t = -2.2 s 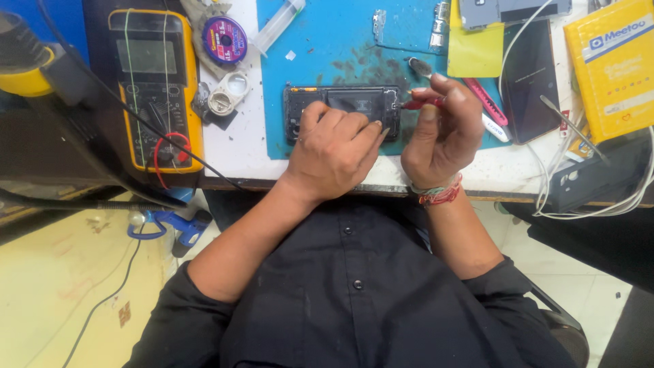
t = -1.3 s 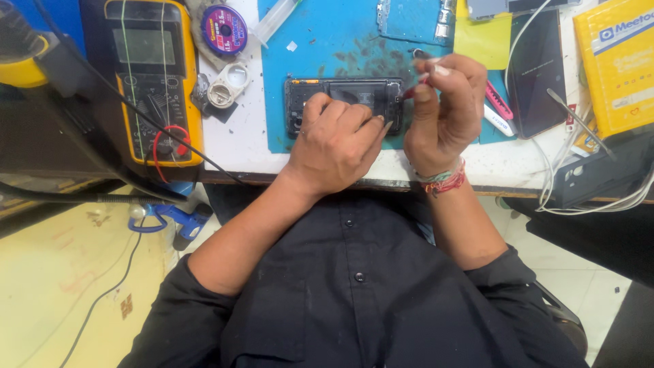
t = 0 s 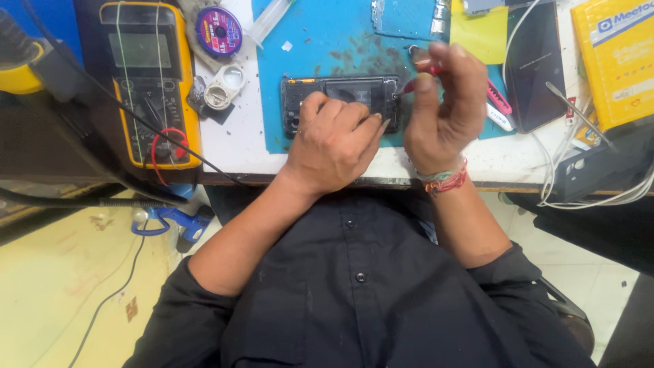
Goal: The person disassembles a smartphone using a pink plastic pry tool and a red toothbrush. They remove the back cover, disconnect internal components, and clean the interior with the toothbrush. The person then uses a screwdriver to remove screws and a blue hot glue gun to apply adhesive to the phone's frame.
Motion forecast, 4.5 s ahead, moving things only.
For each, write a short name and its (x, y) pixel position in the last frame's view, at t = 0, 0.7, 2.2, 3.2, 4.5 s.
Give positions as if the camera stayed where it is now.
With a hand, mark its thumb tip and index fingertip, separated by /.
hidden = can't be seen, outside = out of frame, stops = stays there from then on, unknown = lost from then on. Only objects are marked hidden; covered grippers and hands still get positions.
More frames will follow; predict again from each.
red precision screwdriver: (420, 80) (442, 98) (411, 100) (423, 91) (410, 121)
right hand: (434, 79)/(460, 47) (447, 102)/(481, 81) (418, 98)/(423, 84) (427, 101)/(442, 73) (407, 120)/(423, 112)

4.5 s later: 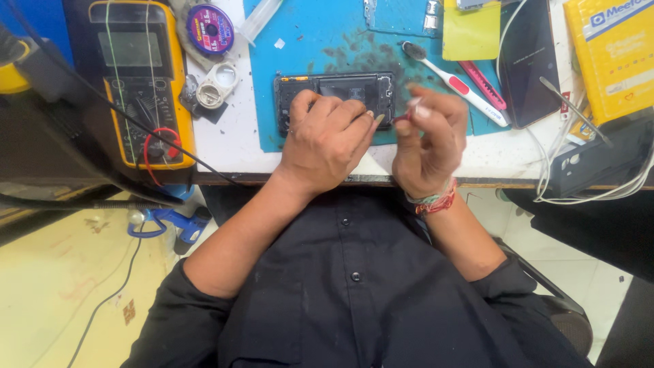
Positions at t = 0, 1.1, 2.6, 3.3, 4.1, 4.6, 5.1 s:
red precision screwdriver: (405, 116) (419, 107) (403, 90) (383, 81) (433, 34) (378, 64) (384, 76)
left hand: (373, 122)/(367, 119) (376, 121)/(368, 119) (373, 125)/(368, 119) (369, 122)/(365, 114) (320, 52)/(331, 9) (380, 140)/(379, 108) (378, 131)/(375, 107)
right hand: (402, 115)/(417, 106) (414, 113)/(433, 96) (392, 104)/(401, 61) (384, 97)/(386, 71) (411, 39)/(421, 34) (387, 83)/(390, 58) (387, 91)/(397, 72)

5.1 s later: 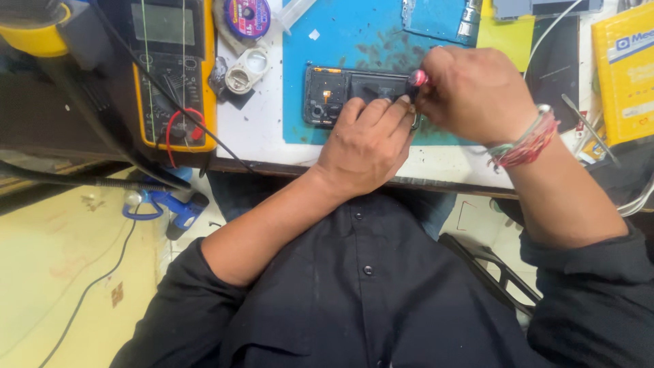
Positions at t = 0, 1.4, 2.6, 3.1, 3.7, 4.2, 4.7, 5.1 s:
opened black smartphone: (361, 98) (361, 98) (361, 98) (361, 98) (365, 98) (369, 104) (403, 139) (388, 131)
red precision screwdriver: (418, 80) hidden (428, 30) hidden hidden hidden hidden hidden
left hand: (408, 133)/(409, 109) (407, 142)/(410, 107) (409, 137)/(409, 107) (404, 137)/(406, 109) (381, 132)/(390, 59) (390, 112)/(378, 86) (395, 139)/(405, 135) (375, 144)/(416, 123)
right hand: (419, 95)/(432, 77) (417, 11)/(428, 18) (429, 65)/(435, 41) (410, 1)/(414, 5) (489, 55)/(503, 37) (435, 144)/(442, 135) (432, 148)/(470, 130) (417, 150)/(457, 143)

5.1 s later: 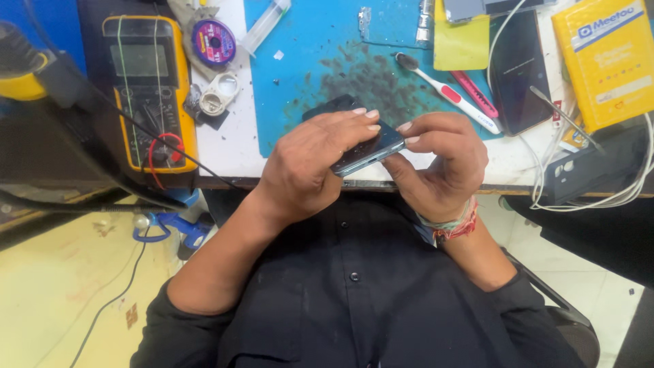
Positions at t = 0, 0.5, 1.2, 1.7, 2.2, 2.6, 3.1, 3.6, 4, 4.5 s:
opened black smartphone: (353, 135) (330, 138) (336, 184) (352, 197) (376, 208) (376, 208) (372, 210) (346, 190) (347, 178) (353, 172)
pink plastic pry knife: (474, 94) (474, 94) (461, 83) (452, 131) (504, 192) (505, 189) (507, 198) (418, 214) (386, 121) (364, 85)
left hand: (338, 150)/(369, 125) (343, 131)/(349, 99) (350, 177)/(384, 151) (324, 140)/(405, 177) (360, 175)/(403, 221) (360, 176)/(409, 209) (360, 174)/(403, 218) (338, 123)/(386, 170) (318, 92)/(397, 153) (316, 73)/(404, 158)
right hand: (381, 151)/(413, 140) (369, 155)/(383, 141) (472, 96)/(474, 90) (414, 127)/(421, 110) (427, 205)/(427, 188) (423, 206)/(425, 191) (410, 207)/(416, 194) (375, 182)/(381, 162) (375, 129)/(370, 105) (377, 127)/(369, 129)

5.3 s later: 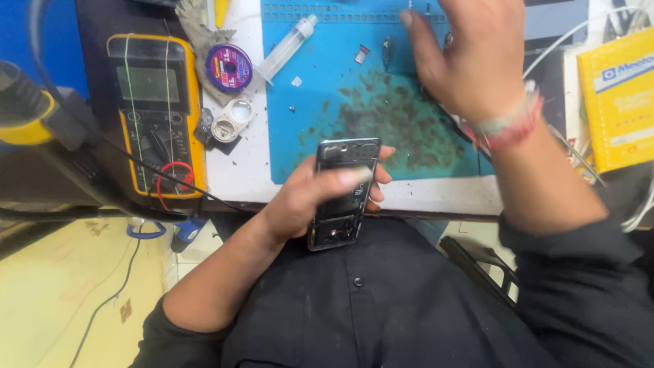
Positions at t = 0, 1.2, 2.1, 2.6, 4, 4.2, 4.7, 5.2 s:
opened black smartphone: (342, 194) (371, 222) (368, 200) (359, 168) (382, 149) (392, 158) (379, 229) (371, 229)
black plastic phone speaker cover: hidden hidden hidden hidden hidden hidden (405, 193) (387, 193)
left hand: (353, 165)/(387, 153) (389, 222)/(410, 200) (389, 214)/(422, 181) (384, 165)/(386, 162) (394, 174)/(412, 141) (399, 190)/(406, 174) (374, 179)/(421, 195) (351, 169)/(407, 195)

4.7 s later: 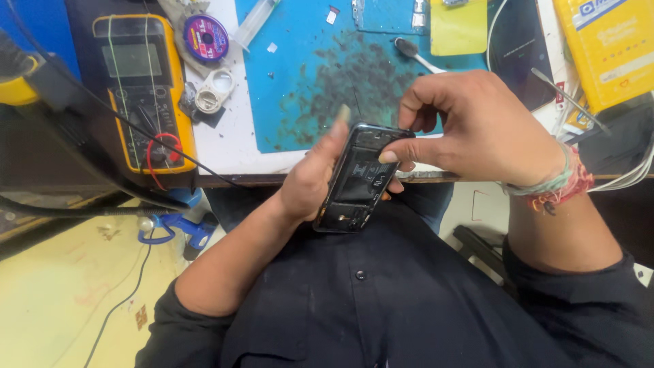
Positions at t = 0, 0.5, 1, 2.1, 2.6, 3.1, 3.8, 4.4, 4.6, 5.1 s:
opened black smartphone: (360, 179) (354, 185) (349, 184) (332, 147) (337, 144) (336, 141) (341, 150) (347, 151) (347, 150) (342, 143)
black plastic phone speaker cover: (380, 138) (365, 145) (353, 142) (339, 178) (354, 180) (363, 181) (358, 191) (359, 187) (359, 179) (370, 149)
left hand: (347, 128)/(399, 141) (326, 127)/(387, 148) (311, 127)/(379, 141) (366, 204)/(312, 151) (376, 199)/(332, 163) (377, 199)/(339, 165) (376, 209)/(337, 174) (375, 212)/(336, 169) (372, 212)/(334, 167) (374, 199)/(317, 158)
right hand: (389, 158)/(411, 135) (377, 161)/(409, 151) (369, 156)/(370, 129) (364, 200)/(375, 187) (375, 193)/(385, 183) (377, 194)/(376, 162) (381, 198)/(378, 169) (373, 187)/(380, 172) (374, 179)/(382, 162) (387, 149)/(393, 134)

